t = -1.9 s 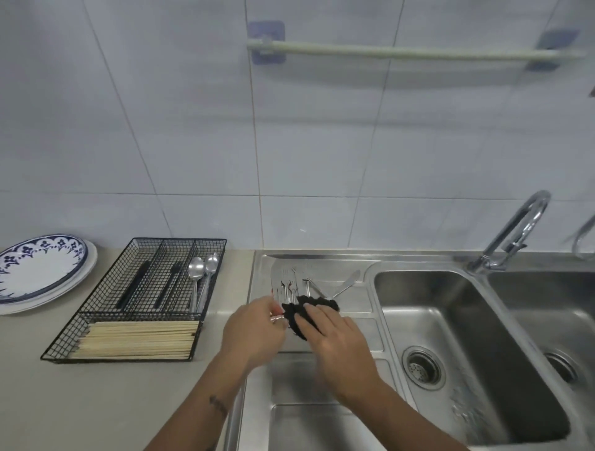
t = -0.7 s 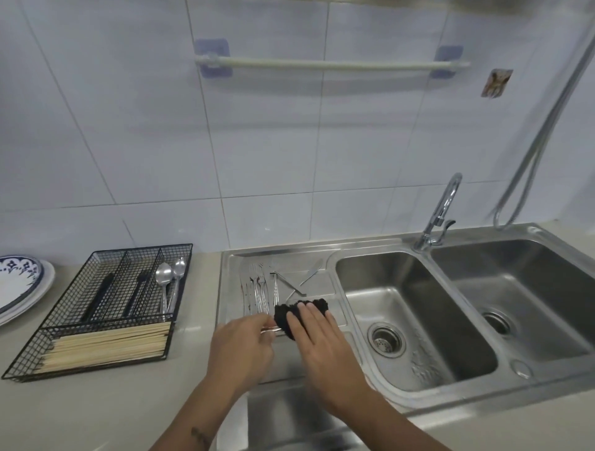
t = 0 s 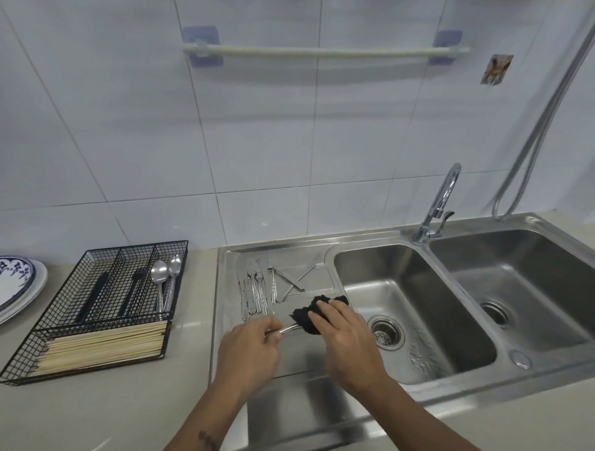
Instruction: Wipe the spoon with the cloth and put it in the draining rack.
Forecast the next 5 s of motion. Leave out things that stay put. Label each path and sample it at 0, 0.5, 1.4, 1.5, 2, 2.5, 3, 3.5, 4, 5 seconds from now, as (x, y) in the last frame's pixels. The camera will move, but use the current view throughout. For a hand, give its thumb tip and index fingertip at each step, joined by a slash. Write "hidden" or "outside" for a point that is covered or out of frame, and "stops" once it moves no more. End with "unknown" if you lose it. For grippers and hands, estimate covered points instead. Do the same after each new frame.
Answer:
black cloth: (316, 312) (330, 296) (330, 327) (334, 324) (330, 316) (306, 319) (322, 321) (314, 307) (310, 314) (299, 316)
metal spoon: (281, 330) (284, 331) (296, 343) (299, 341) (288, 333) (273, 317) (286, 318) (285, 311) (284, 312) (262, 315)
left hand: (277, 326)/(283, 321) (267, 330)/(277, 333) (293, 340)/(289, 354) (300, 340)/(301, 353) (292, 343)/(295, 333) (286, 320)/(287, 309) (297, 318)/(301, 315) (298, 308)/(299, 312) (288, 316)/(296, 315) (258, 306)/(263, 310)
right hand: (330, 339)/(312, 317) (342, 322)/(329, 290) (347, 382)/(330, 331) (350, 381)/(333, 329) (345, 351)/(331, 307) (318, 362)/(302, 323) (343, 342)/(328, 313) (324, 341)/(315, 300) (328, 350)/(308, 315) (316, 359)/(298, 317)

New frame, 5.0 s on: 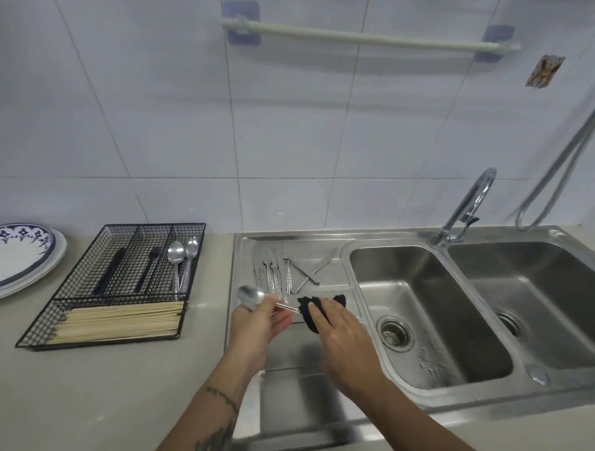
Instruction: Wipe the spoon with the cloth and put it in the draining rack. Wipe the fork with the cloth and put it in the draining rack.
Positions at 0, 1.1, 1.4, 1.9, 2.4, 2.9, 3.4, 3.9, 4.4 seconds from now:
black cloth: (316, 310) (283, 281) (301, 279) (314, 286) (307, 284) (315, 269) (323, 288) (326, 299) (329, 308)
metal spoon: (278, 305) (176, 258) (181, 266) stops
metal fork: hidden hidden hidden hidden (272, 261) (288, 279) (299, 295) (302, 304) (306, 314)
left hand: (277, 297)/(281, 300) (173, 268)/(182, 262) (227, 259)/(231, 252) (271, 271)/(267, 267) (277, 268)/(272, 271) (287, 276)/(288, 278) (299, 292)/(304, 288) (305, 301)/(311, 308) (305, 316)/(311, 324)
right hand: (331, 354)/(315, 311) (300, 296)/(288, 265) (317, 298)/(305, 268) (330, 303)/(319, 272) (323, 300)/(312, 272) (331, 292)/(321, 258) (336, 335)/(322, 296) (343, 341)/(325, 301) (351, 352)/(331, 312)

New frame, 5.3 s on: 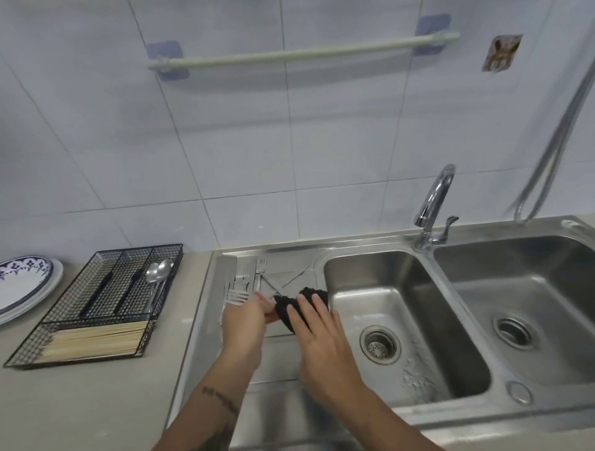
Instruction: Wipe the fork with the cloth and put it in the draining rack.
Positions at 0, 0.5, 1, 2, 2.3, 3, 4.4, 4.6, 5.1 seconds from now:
black cloth: (296, 308) (290, 310) (245, 316) (232, 328) (226, 324) (237, 312) (268, 330) (268, 333) (274, 330)
metal fork: (259, 304) (261, 315) (220, 320) (213, 323) (189, 328) (116, 285) (122, 291) stops
left hand: (272, 308)/(270, 302) (258, 316)/(254, 309) (215, 327)/(220, 321) (210, 322)/(216, 320) (174, 313)/(184, 320) (104, 293)/(109, 280) (244, 304)/(240, 299) (244, 299)/(237, 294) (240, 303)/(238, 299)
right hand: (314, 353)/(294, 307) (310, 345)/(291, 311) (262, 351)/(249, 315) (240, 360)/(230, 330) (242, 347)/(233, 320) (258, 338)/(243, 309) (262, 368)/(258, 332) (269, 391)/(260, 343) (283, 375)/(270, 334)

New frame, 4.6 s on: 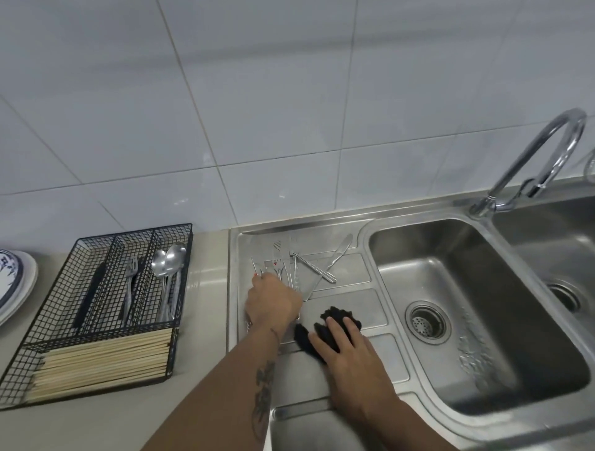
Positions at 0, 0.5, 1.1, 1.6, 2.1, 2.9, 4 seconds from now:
black cloth: (324, 332) (330, 328) (313, 318) (325, 346) (368, 357) (367, 349) (361, 361)
metal fork: (278, 275) (284, 277) (273, 318) (288, 364) (298, 386) (297, 387) (306, 393)
left hand: (286, 292)/(275, 284) (284, 298)/(279, 292) (269, 323)/(268, 318) (292, 363)/(292, 361) (292, 385)/(292, 385) (293, 383)/(295, 388) (296, 396)/(308, 404)
right hand: (338, 403)/(315, 344) (351, 383)/(327, 334) (340, 360)/(314, 319) (345, 404)/(322, 352) (385, 385)/(363, 337) (389, 399)/(370, 349) (389, 401)/(379, 338)

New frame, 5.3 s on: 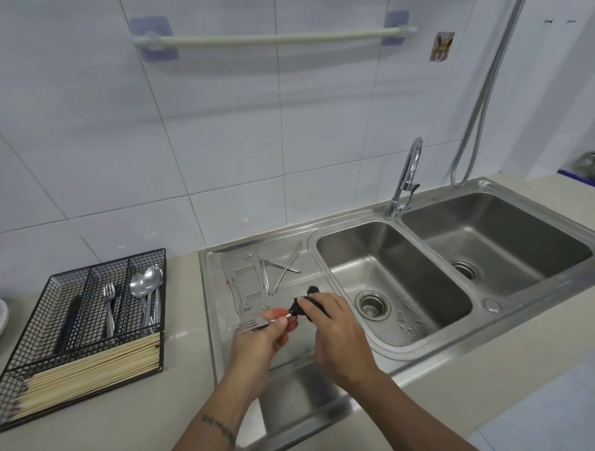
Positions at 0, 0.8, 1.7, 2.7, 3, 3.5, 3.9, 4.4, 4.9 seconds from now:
black cloth: (306, 304) (307, 305) (283, 305) (245, 312) (244, 309) (267, 303) (297, 293) (312, 283) (321, 280)
metal fork: (274, 320) (275, 316) (252, 319) (120, 328) (111, 301) (117, 306) stops
metal fork: hidden hidden hidden (258, 269) (258, 269) (258, 269) (258, 269) (264, 263) (270, 266)
left hand: (283, 323)/(286, 313) (271, 313)/(284, 312) (247, 316)/(254, 314) (108, 310)/(123, 312) (96, 295)/(98, 294) (139, 287)/(149, 273) (258, 275)/(261, 271) (267, 275)/(260, 267) (271, 278)/(268, 277)
right hand: (323, 325)/(301, 300) (321, 337)/(300, 306) (301, 349)/(276, 312) (271, 332)/(245, 309) (268, 322)/(245, 306) (287, 316)/(265, 299) (315, 309)/(296, 287) (329, 295)/(310, 275) (340, 289)/(318, 274)

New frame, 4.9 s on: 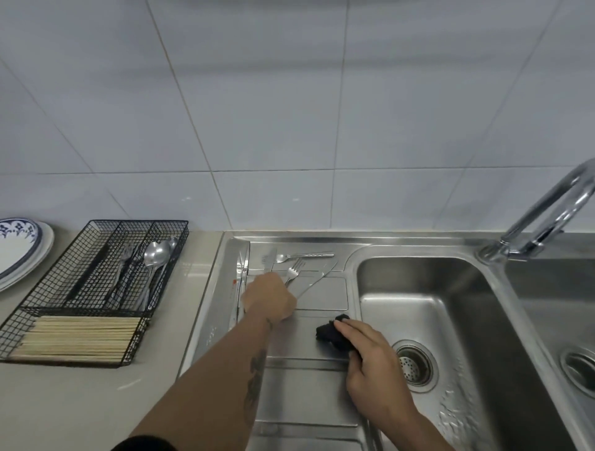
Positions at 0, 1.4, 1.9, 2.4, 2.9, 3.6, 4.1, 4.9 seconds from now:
black cloth: (335, 333) (285, 331) (236, 340) (226, 344) (238, 344) (226, 357) (234, 361) (229, 336)
metal fork: (284, 282) (205, 350) (193, 356) (202, 353) (208, 365) (198, 349) (194, 351) (197, 334)
left hand: (280, 298)/(278, 294) (197, 348)/(208, 344) (196, 351)/(196, 350) (197, 355)/(203, 371) (204, 360)/(206, 374) (208, 366)/(210, 359) (200, 353)/(196, 344) (191, 333)/(207, 333)
right hand: (355, 357)/(333, 322) (308, 361)/(296, 312) (240, 389)/(215, 336) (241, 392)/(223, 340) (264, 390)/(244, 343) (241, 403)/(230, 344) (251, 415)/(234, 360) (237, 400)/(220, 345)

